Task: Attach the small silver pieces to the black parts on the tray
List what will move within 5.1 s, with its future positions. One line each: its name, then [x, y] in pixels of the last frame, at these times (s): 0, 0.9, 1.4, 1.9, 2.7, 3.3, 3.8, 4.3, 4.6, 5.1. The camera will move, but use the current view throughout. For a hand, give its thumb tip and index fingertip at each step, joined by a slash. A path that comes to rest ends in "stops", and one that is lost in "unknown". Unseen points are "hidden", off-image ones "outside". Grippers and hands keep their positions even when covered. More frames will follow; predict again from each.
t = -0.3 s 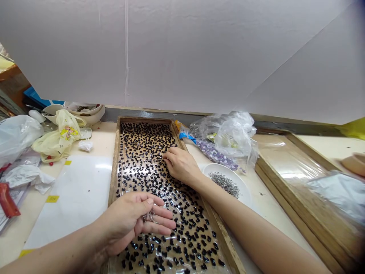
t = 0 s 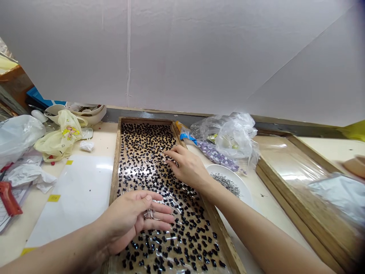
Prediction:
bunch of small silver pins: [149, 215] [154, 216] [152, 214] [153, 216] [153, 215] [152, 216] [153, 216] [153, 217] [152, 217] [148, 207]
left hand: [154, 197]/[163, 198] [158, 207]/[162, 197] [157, 210]/[161, 199] [158, 207]/[162, 200] [158, 207]/[161, 199] [158, 206]/[162, 199] [159, 207]/[162, 199] [158, 207]/[162, 199] [158, 207]/[162, 200] [147, 186]/[161, 192]
right hand: [167, 160]/[163, 158] [173, 163]/[171, 166] [171, 157]/[169, 160] [171, 156]/[169, 158] [169, 157]/[166, 159] [170, 156]/[168, 159] [171, 157]/[168, 159] [169, 158]/[167, 160] [169, 158]/[166, 160] [171, 165]/[166, 164]

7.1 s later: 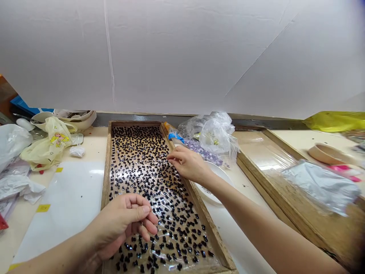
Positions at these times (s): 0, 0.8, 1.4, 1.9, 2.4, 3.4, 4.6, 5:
small silver pin: [166, 160] [158, 161] [158, 161] [159, 161] [159, 160] hidden hidden hidden
right hand: [170, 159]/[167, 161] [165, 160]/[159, 162] [166, 160]/[159, 162] [167, 161]/[160, 163] [167, 160]/[160, 161] [166, 159]/[159, 160] [157, 157]/[156, 161] [159, 157]/[158, 160]

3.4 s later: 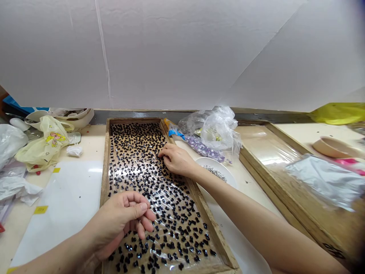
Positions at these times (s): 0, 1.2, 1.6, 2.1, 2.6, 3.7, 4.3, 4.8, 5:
right hand: [166, 157]/[158, 158] [156, 155]/[156, 159] [158, 155]/[157, 158] [163, 155]/[161, 159] [165, 155]/[165, 158] [159, 160]/[159, 165] [158, 161]/[157, 164] [162, 155]/[160, 156] [160, 156]/[157, 158]

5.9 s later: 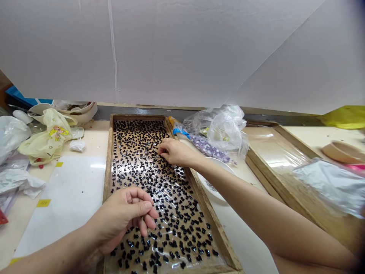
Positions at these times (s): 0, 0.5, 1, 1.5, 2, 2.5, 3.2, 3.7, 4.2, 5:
left hand: [157, 202]/[152, 205] [158, 201]/[153, 204] [158, 201]/[153, 204] [158, 202]/[153, 205] [157, 203]/[152, 204] [158, 205]/[152, 206] [157, 199]/[155, 211] [157, 197]/[156, 211] [154, 193]/[154, 206] [149, 189]/[152, 202]
right hand: [164, 154]/[161, 157] [164, 152]/[159, 155] [163, 153]/[158, 156] [162, 154]/[160, 157] [162, 193]/[156, 198] [160, 206]/[157, 213] [167, 153]/[165, 156] [164, 154]/[162, 157] [164, 155]/[161, 155] [160, 173]/[160, 179]

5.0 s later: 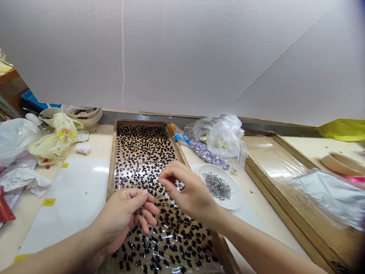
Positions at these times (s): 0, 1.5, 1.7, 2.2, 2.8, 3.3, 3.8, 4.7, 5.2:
bunch of small silver pins: [139, 212] hidden hidden hidden [145, 210] [145, 210] [147, 220] [143, 214] [144, 207]
left hand: [153, 191]/[155, 203] [164, 211]/[161, 221] [167, 218]/[161, 228] [172, 228]/[163, 239] [161, 216]/[161, 206] [159, 211]/[162, 211] [157, 205]/[161, 210] [151, 194]/[159, 206] [140, 180]/[159, 190]
right hand: [163, 176]/[163, 182] [166, 187]/[159, 187] [164, 216]/[153, 218] [165, 224]/[163, 230] [172, 162]/[170, 164] [169, 162]/[167, 165] [169, 162]/[167, 165] [168, 161]/[165, 162] [156, 202]/[148, 205]

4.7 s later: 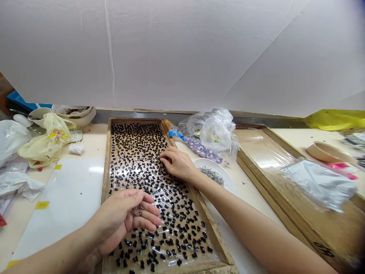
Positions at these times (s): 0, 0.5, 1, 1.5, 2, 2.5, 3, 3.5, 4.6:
bunch of small silver pins: [137, 212] [137, 204] [139, 213] [139, 211] [138, 215] [138, 213] [137, 211] [138, 211] [138, 220]
left hand: [144, 191]/[153, 202] [133, 178]/[153, 187] [141, 187]/[152, 199] [152, 207]/[155, 204] [148, 197]/[155, 203] [146, 196]/[152, 197] [146, 192]/[156, 193] [145, 192]/[155, 197] [152, 197]/[157, 206]
right hand: [162, 158]/[160, 159] [150, 199]/[142, 202] [148, 209]/[140, 210] [170, 155]/[168, 158] [165, 157]/[163, 160] [164, 163]/[160, 162] [146, 195]/[144, 200] [147, 197]/[142, 200] [164, 177]/[163, 181]

